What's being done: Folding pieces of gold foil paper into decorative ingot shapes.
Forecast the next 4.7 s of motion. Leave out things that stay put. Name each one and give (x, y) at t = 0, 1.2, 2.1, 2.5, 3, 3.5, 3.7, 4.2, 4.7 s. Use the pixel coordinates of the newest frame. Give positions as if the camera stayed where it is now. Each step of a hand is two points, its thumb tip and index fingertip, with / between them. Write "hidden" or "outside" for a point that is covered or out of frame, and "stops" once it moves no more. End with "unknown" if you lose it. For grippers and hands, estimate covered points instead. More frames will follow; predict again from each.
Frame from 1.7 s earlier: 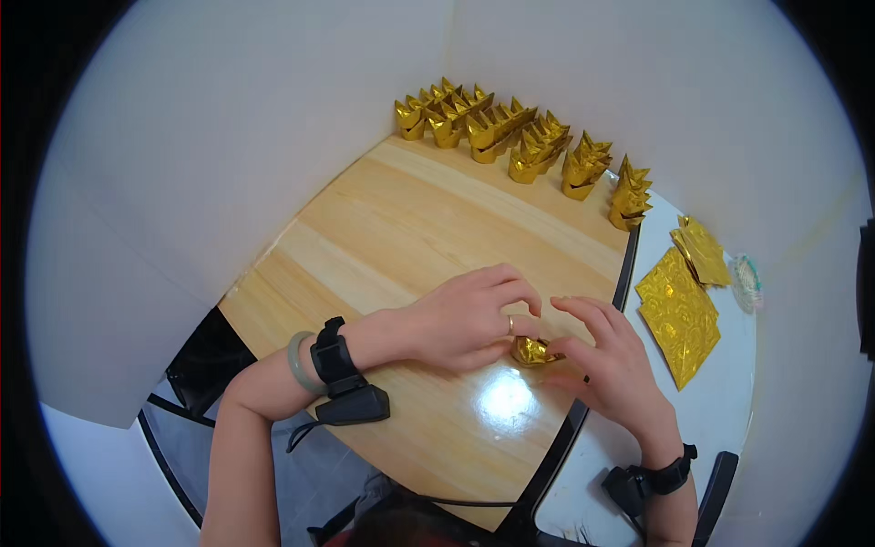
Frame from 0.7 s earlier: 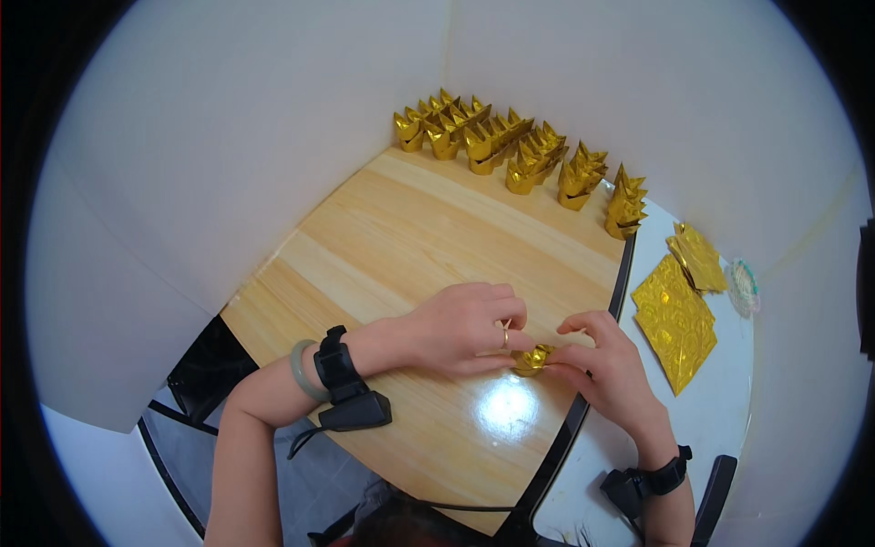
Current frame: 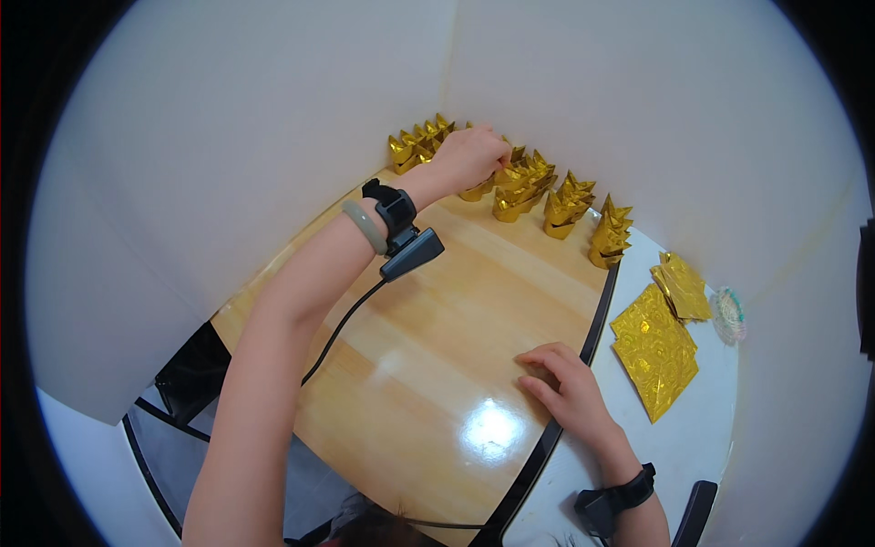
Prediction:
folded gold foil ingot: (507, 175) (514, 199) stops
gold foil sheet with tan back: (655, 350) (655, 350) (655, 350) (655, 350) (655, 350) (661, 338) (663, 332) (660, 323) (525, 351)
left hand: (499, 167)/(501, 165) (495, 187)/(497, 190) (495, 186)/(500, 180) (491, 235)/(500, 224) (497, 233)/(502, 218) (513, 319)/(516, 318) (510, 332)/(513, 331) (509, 323)/(519, 301) (510, 366)/(544, 322)
right hand: (523, 383)/(525, 363) (522, 382)/(523, 365) (525, 380)/(524, 365) (523, 381)/(521, 365) (523, 381)/(521, 365) (621, 353)/(645, 335) (630, 341)/(650, 333) (688, 304)/(679, 299) (578, 337)/(600, 299)

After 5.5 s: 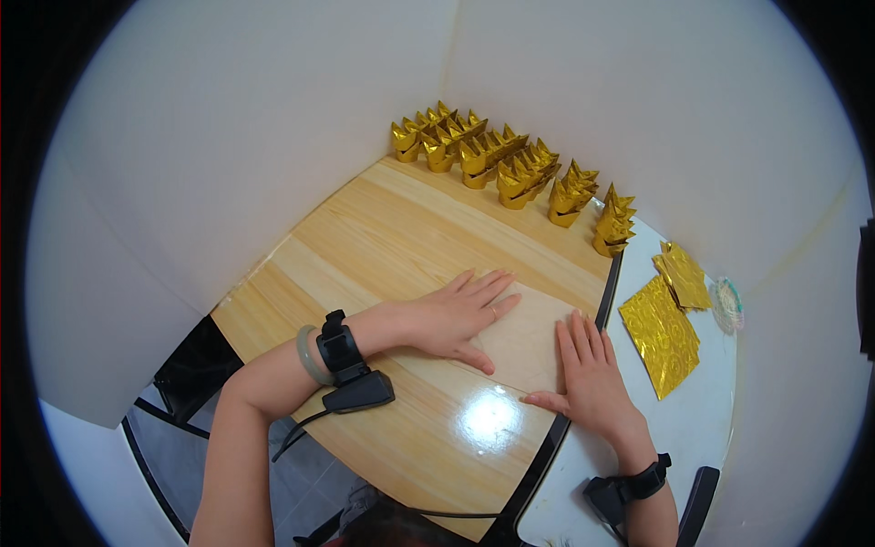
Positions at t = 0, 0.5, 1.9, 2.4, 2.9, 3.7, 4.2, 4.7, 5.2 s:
left hand: (490, 364)/(511, 290) (474, 396)/(504, 344) (503, 397)/(533, 343) (493, 413)/(533, 361) (497, 432)/(542, 371) unknown
right hand: (526, 398)/(564, 325) (541, 377)/(548, 336) (554, 349)/(575, 307) (565, 351)/(574, 339) (569, 343)/(576, 331) (569, 343)/(573, 331) (569, 341)/(572, 337) (567, 345)/(575, 321) (493, 410)/(531, 329)

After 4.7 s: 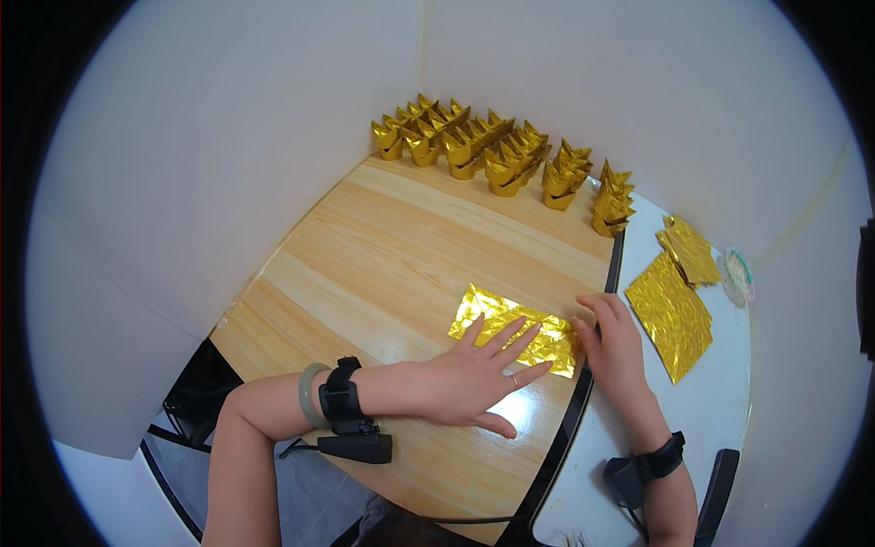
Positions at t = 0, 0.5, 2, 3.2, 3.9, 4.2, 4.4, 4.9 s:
left hand: (515, 434)/(547, 361) (509, 433)/(528, 363) (490, 401)/(512, 335) (490, 353)/(510, 313) (492, 342)/(510, 310) (485, 344)/(511, 316) unknown
right hand: (571, 334)/(577, 309) (500, 408)/(532, 321) (564, 365)/(553, 344) (498, 432)/(504, 357) (549, 371)/(563, 310) (566, 376)/(562, 325) (569, 372)/(560, 328) (572, 361)/(563, 346)

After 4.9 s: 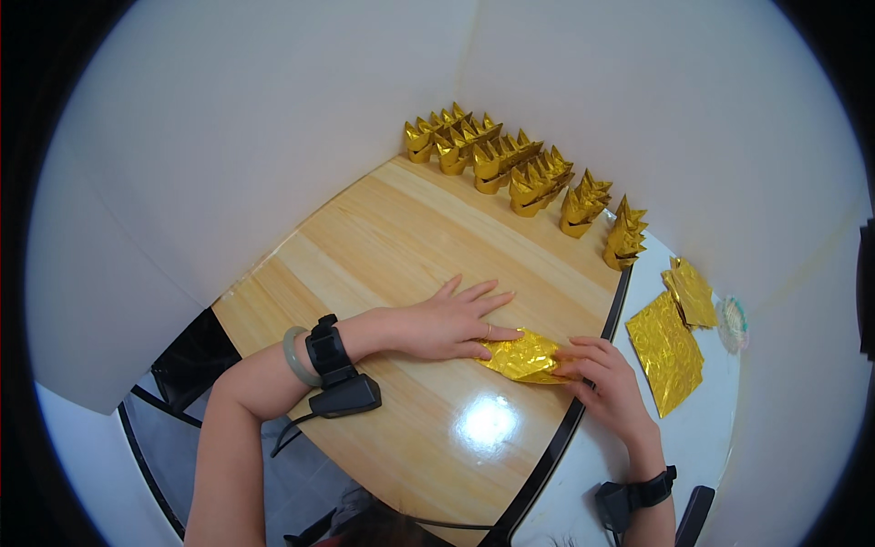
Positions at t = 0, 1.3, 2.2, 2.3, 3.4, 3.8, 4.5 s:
left hand: (486, 358)/(516, 338) (490, 362)/(499, 352) (493, 381)/(529, 349) (493, 381)/(528, 349) (493, 398)/(503, 370) (498, 368)/(501, 352) (501, 352)/(507, 344)
right hand: (570, 383)/(564, 367) (566, 368)/(562, 360) (549, 389)/(604, 325) (536, 395)/(588, 327) (537, 400)/(542, 380) (545, 378)/(550, 366) (546, 365)/(552, 356)

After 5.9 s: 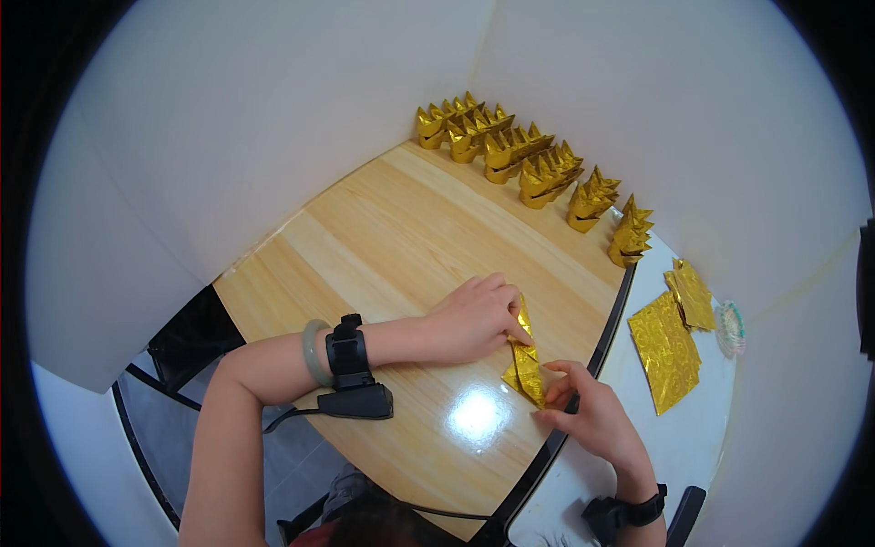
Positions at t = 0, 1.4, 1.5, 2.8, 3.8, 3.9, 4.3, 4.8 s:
left hand: (508, 349)/(528, 342) (497, 369)/(527, 340) (498, 368)/(527, 339) (511, 347)/(503, 339) (510, 345)/(501, 335) (511, 349)/(501, 340) (507, 350)/(502, 342) (499, 353)/(507, 349)
right hand: (542, 420)/(550, 375) (539, 360)/(559, 342) (539, 360)/(559, 342) (524, 386)/(532, 351) (508, 405)/(537, 361) (514, 417)/(547, 373) (526, 381)/(533, 357) (542, 387)/(537, 373)

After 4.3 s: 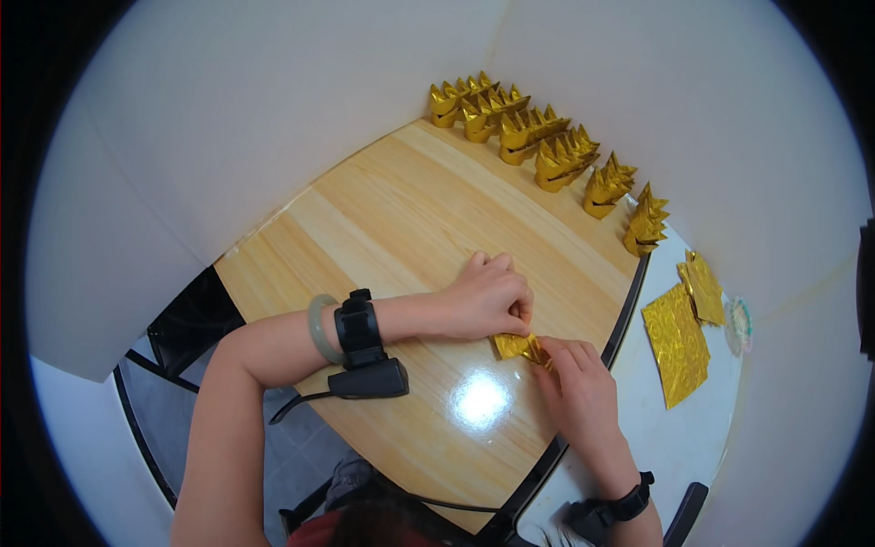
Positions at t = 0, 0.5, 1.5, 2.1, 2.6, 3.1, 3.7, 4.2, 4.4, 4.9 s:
gold foil sheet with tan back: (522, 347) (521, 348) (521, 349) (527, 350) (526, 356) (564, 325) (529, 339) (533, 349) (525, 352) (522, 345)
left hand: (519, 337)/(514, 328) (511, 340)/(519, 336) (513, 340)/(532, 350) (509, 345)/(532, 360) (516, 349)/(526, 352) (549, 320)/(554, 312) (515, 324)/(526, 324) (516, 341)/(523, 330) (515, 358)/(522, 334) (498, 365)/(523, 335)
right hand: (538, 370)/(546, 345) (554, 376)/(550, 362) (542, 366)/(557, 357) (559, 359)/(566, 341) (550, 353)/(561, 341) (553, 338)/(573, 304) (546, 362)/(537, 335) (560, 391)/(549, 376) (546, 399)/(531, 380) (532, 371)/(537, 357)

